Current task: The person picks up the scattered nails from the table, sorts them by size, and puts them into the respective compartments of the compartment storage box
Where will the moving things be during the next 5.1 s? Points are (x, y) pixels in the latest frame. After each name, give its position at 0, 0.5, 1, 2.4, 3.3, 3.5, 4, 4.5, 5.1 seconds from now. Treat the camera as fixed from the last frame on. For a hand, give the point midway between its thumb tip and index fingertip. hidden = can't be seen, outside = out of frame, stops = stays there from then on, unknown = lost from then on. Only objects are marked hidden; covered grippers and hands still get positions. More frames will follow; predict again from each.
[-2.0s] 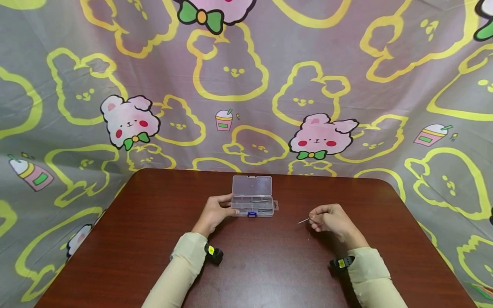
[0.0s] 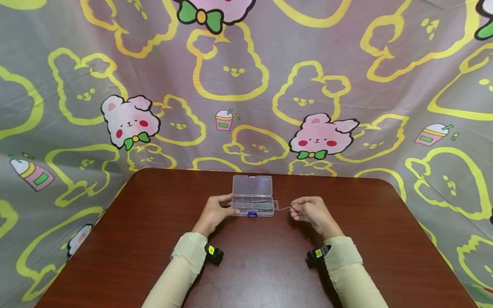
long silver nail: (284, 209) (280, 206) (274, 205) (266, 198) (262, 201) (261, 201) hidden hidden hidden
right hand: (292, 206) (286, 205) (279, 204) (272, 200) (268, 199) (267, 199) (269, 198) (282, 201) (291, 209)

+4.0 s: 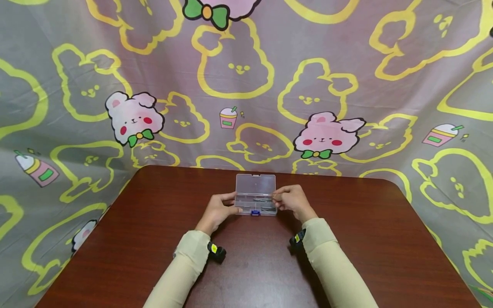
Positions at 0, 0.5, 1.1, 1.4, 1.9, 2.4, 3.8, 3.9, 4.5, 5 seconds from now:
short thin silver nail: (313, 236) (313, 236) (313, 236) (313, 236) (313, 236) (313, 236) (309, 226) (305, 222) (297, 215) (288, 212)
right hand: (273, 197) (285, 201) (295, 209) (299, 213) (305, 219) (315, 228) (311, 228) (309, 225) (301, 217) (293, 213)

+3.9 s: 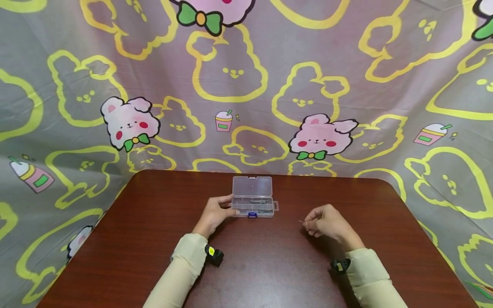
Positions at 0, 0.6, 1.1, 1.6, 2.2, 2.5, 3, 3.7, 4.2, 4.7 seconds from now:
short thin silver nail: (301, 222) (293, 216) (284, 212) (277, 211) (268, 208) (264, 207) (258, 205) (250, 204) (244, 206) (243, 209)
right hand: (305, 225) (297, 218) (290, 214) (282, 212) (271, 210) (267, 208) (261, 207) (253, 207) (248, 208) (246, 207)

